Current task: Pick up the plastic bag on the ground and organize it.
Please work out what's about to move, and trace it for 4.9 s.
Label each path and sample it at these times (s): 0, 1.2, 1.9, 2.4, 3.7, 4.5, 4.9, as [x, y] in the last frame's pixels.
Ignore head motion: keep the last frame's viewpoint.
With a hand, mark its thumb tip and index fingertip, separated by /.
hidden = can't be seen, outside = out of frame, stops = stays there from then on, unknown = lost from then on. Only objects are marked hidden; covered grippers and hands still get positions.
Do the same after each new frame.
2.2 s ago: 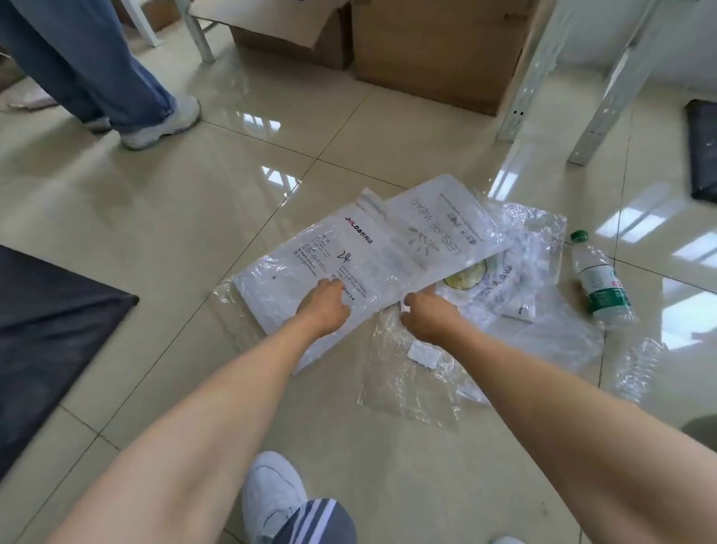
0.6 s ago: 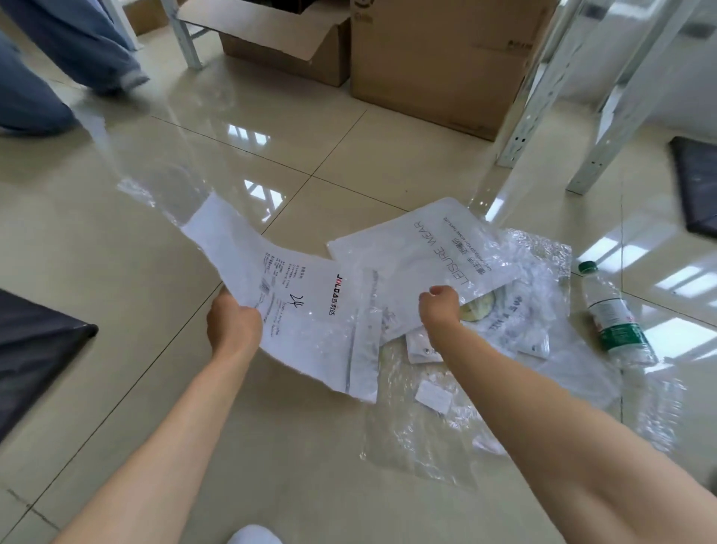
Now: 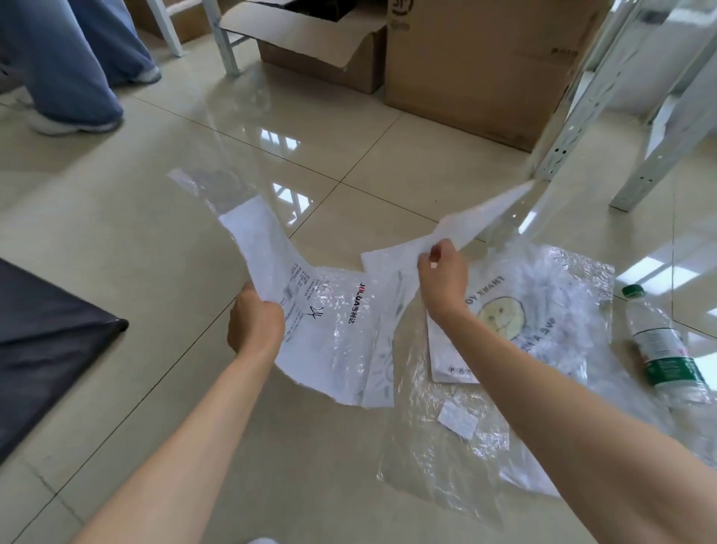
white plastic mailer bag with red logo: [305, 308] [314, 325] [322, 321] [331, 351] [334, 362] [327, 364] [324, 357]
frosted Leisure Wear bag: [437, 241] [344, 311] hidden hidden hidden hidden hidden
smiley face plastic bag: [515, 314] [510, 318] [352, 286] [343, 305] [347, 303] [345, 321] [343, 320]
small white snack wrapper: [450, 353] [450, 353] [450, 353] [476, 341] [328, 296] [335, 336] [320, 327]
clear plastic bag with white sticker: [443, 435] [443, 435] [443, 435] [443, 435] [443, 435] [443, 442] [473, 350]
left hand: [259, 310]/[269, 288] [293, 289]/[298, 297] [300, 275]/[305, 309] [301, 304]/[294, 315] [322, 289]/[326, 308] [293, 309]/[298, 313] [286, 308]/[288, 309]
right hand: [428, 254]/[427, 257] [475, 371]/[486, 344] [333, 297]/[321, 295] [419, 326]/[439, 304] [327, 315]/[326, 291] [455, 434]/[503, 430] [473, 340]/[473, 342]

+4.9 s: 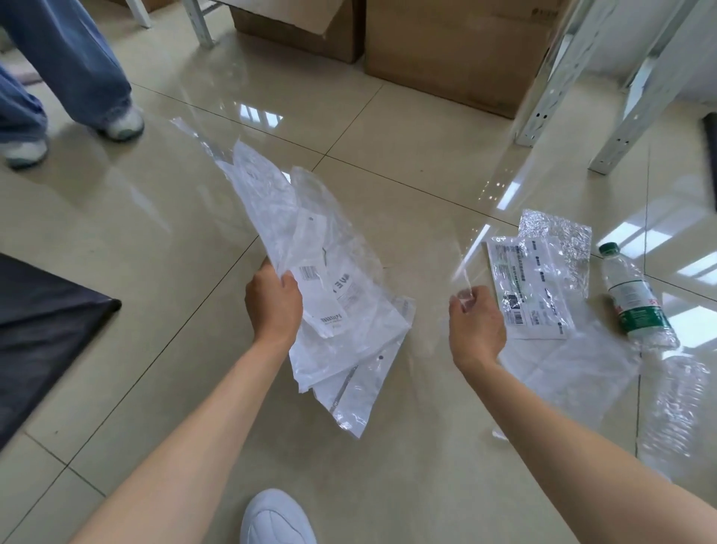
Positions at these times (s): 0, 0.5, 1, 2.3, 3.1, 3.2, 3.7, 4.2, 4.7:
white plastic mailer bag with red logo: [319, 320] [338, 332] [375, 347] [460, 371] [437, 378] [434, 378] [439, 383] [440, 397] [439, 398]
smiley face plastic bag: [336, 286] [354, 282] [379, 306] hidden hidden hidden hidden hidden hidden
clear plastic bag with white sticker: [459, 303] [344, 266] [402, 285] hidden hidden hidden hidden hidden hidden
translucent zip bag: [577, 370] [577, 370] [577, 370] [480, 304] [455, 304] [457, 303] [460, 306] hidden hidden
clear wrapper with green and black print: [529, 287] [529, 287] [529, 287] [529, 287] [548, 283] [546, 287] [525, 270] [438, 259] [433, 289]
left hand: [280, 275]/[282, 275] [329, 259]/[331, 278] [350, 287]/[349, 283] [449, 272]/[447, 261] [431, 265]/[426, 252] [430, 263]/[425, 250] [430, 266]/[429, 255] [451, 261]/[433, 264] [421, 275]/[420, 260]
right hand: [460, 298]/[460, 300] [355, 249]/[325, 263] [403, 268]/[386, 292] [505, 279]/[499, 283] [524, 302]/[544, 287] [519, 314]/[541, 296] [537, 285]/[524, 294] [443, 298]/[431, 279] [486, 303]/[516, 297]

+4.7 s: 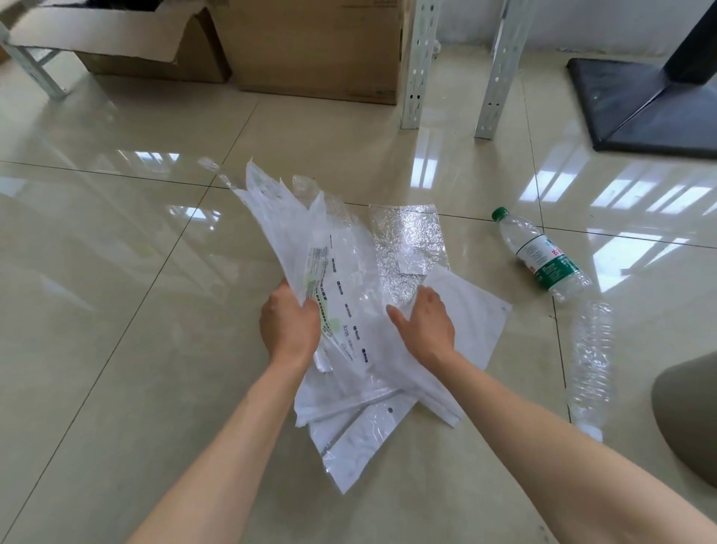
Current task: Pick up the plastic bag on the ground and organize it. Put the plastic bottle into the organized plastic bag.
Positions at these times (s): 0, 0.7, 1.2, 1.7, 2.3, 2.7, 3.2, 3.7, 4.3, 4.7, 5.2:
white plastic mailer bag with red logo: [353, 426] [351, 437] [353, 442] [357, 445] [368, 448] [373, 438] [393, 422] [399, 431] [404, 433] [450, 431] hidden
clear wrapper with green and black print: [336, 303] [314, 305] [328, 319] [340, 321] hidden hidden hidden hidden hidden hidden hidden
clear bubble wrap pouch: [408, 249] [338, 287] [347, 302] [360, 306] hidden hidden hidden hidden hidden hidden hidden
frosted white flat bag: [459, 331] [459, 331] [459, 331] [468, 335] [319, 297] [361, 310] [394, 295] [383, 316] [444, 323] [520, 317] hidden
water bottle with green label: [541, 256] [541, 256] [541, 256] [541, 256] [541, 256] [541, 256] [517, 254] [375, 282] [401, 290] [451, 288] [705, 218]
clear ribbed bottle with white cap: [590, 368] [590, 368] [590, 368] [590, 368] [590, 368] [590, 368] [590, 368] [590, 368] [600, 365] [563, 317] outside
left hand: [305, 298]/[304, 281] [295, 283]/[299, 309] [294, 301]/[290, 305] [304, 303]/[304, 294] [320, 298]/[315, 301] [319, 298]/[316, 289] [345, 284]/[342, 275] [368, 266]/[365, 276] [429, 276]/[391, 266] [483, 285]/[440, 251] outside
right hand: [390, 303]/[422, 287] [332, 333]/[318, 305] [405, 327]/[443, 315] [436, 339]/[456, 324] [326, 318]/[328, 289] [431, 290]/[449, 263] [511, 285]/[541, 275] [377, 332]/[401, 286] [573, 328]/[613, 314] [540, 300]/[567, 299] outside

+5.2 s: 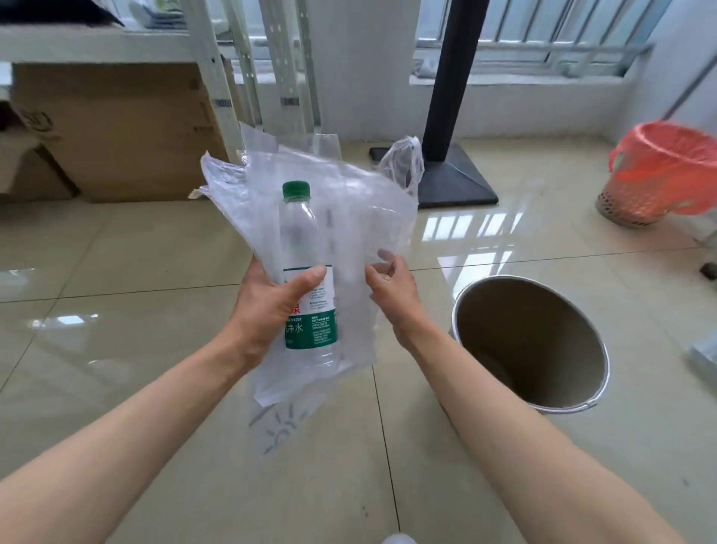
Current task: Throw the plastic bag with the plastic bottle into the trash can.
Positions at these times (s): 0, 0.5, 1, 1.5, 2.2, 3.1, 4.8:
water bottle with green label: [307, 280] [637, 182] [585, 301] [521, 344] [503, 373] [552, 399] hidden
clear ribbed bottle with white cap: [387, 264] outside [649, 278] [560, 327] hidden hidden hidden
left hand: [324, 273]/[309, 245] [651, 186]/[591, 141] [592, 306]/[553, 262] [510, 368]/[509, 351] [474, 338]/[470, 328] [499, 377]/[483, 360] [493, 382]/[479, 369]
right hand: [357, 260]/[377, 251] [704, 155]/outside [597, 276]/[611, 273] [530, 323]/[554, 299] [534, 351]/[539, 349] [563, 359]/[558, 343] [512, 361]/[507, 341]

